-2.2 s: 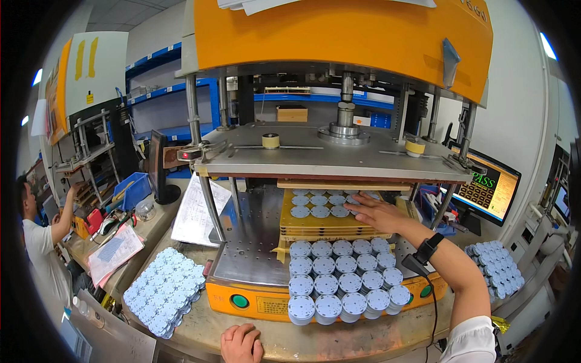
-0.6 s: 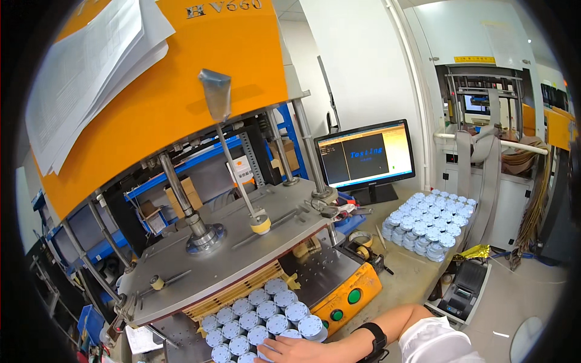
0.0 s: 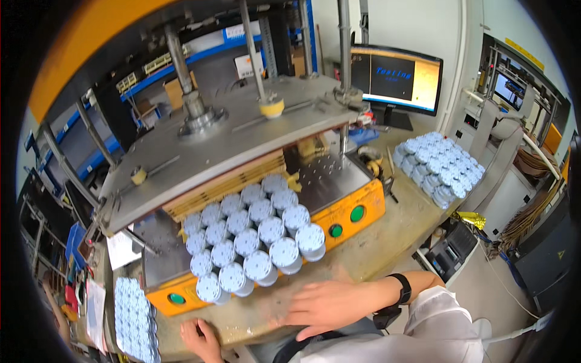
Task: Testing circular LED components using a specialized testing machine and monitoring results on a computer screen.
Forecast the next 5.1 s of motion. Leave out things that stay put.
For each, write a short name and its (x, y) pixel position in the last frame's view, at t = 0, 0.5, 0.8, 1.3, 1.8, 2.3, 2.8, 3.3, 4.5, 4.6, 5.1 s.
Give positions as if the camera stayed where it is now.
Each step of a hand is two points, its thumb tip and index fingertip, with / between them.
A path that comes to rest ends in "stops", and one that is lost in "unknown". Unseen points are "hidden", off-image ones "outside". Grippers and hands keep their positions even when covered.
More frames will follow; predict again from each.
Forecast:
single panel of round white LED boards: (170, 176) (170, 176) (170, 176) (170, 176) (170, 176) (170, 176) (170, 176) (170, 176) (170, 176) (170, 176) (209, 164)
right hand: (301, 334)/(281, 312) (292, 281)/(293, 267) (293, 280)/(297, 269) (292, 281)/(297, 273) (293, 279)/(297, 273) (292, 278)/(294, 274) (316, 347)/(302, 328) (317, 347)/(294, 331) (284, 181)/(257, 137) (282, 207)/(254, 159) (256, 188)/(257, 151)

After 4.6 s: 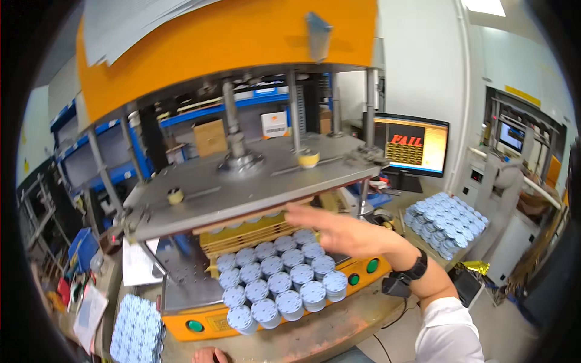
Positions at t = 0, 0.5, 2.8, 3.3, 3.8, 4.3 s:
right hand: (320, 247)/(296, 211) (285, 236)/(286, 204) unknown

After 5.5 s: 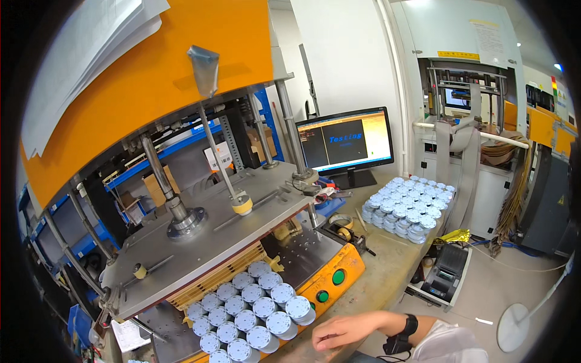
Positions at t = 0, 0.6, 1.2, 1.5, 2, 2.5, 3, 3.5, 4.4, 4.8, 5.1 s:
left hand: outside outside outside outside (187, 268)/(173, 253) (188, 259)/(180, 245) (192, 263)/(180, 243) (190, 264)/(179, 254) outside outside outside
right hand: (319, 346)/(322, 346) (314, 348)/(297, 341) (265, 197)/(250, 179) (280, 307)/(255, 278) (238, 271)/(229, 235) (241, 275)/(232, 243) (242, 271)/(231, 236) (247, 277)/(238, 246) (276, 361)/(250, 334) outside/(256, 341) outside/(249, 341)

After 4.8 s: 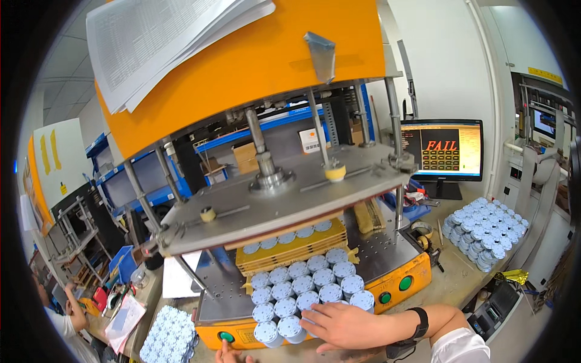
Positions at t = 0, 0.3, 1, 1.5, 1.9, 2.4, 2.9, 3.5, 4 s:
right hand: (318, 348)/(306, 320) (317, 349)/(300, 319) (326, 348)/(309, 314) (339, 336)/(341, 330) unknown

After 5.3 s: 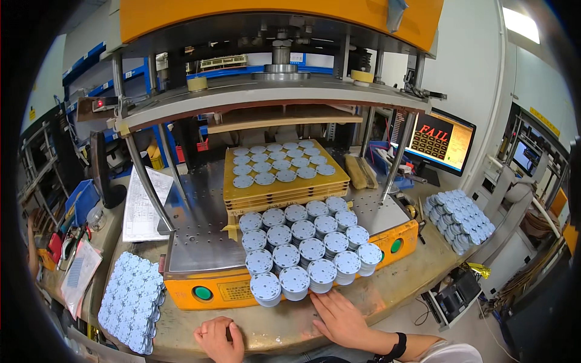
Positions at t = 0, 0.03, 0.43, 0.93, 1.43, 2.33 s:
left hand: (235, 325)/(231, 322) (234, 325)/(231, 322) (226, 324)/(225, 324) (223, 321)/(221, 322) (224, 319)/(217, 316) (197, 327)/(195, 329)
right hand: (316, 322)/(316, 295) (315, 323)/(316, 296) (313, 322)/(314, 295) (363, 294)/(368, 273) (354, 294)/(359, 281) (356, 301)/(361, 299)

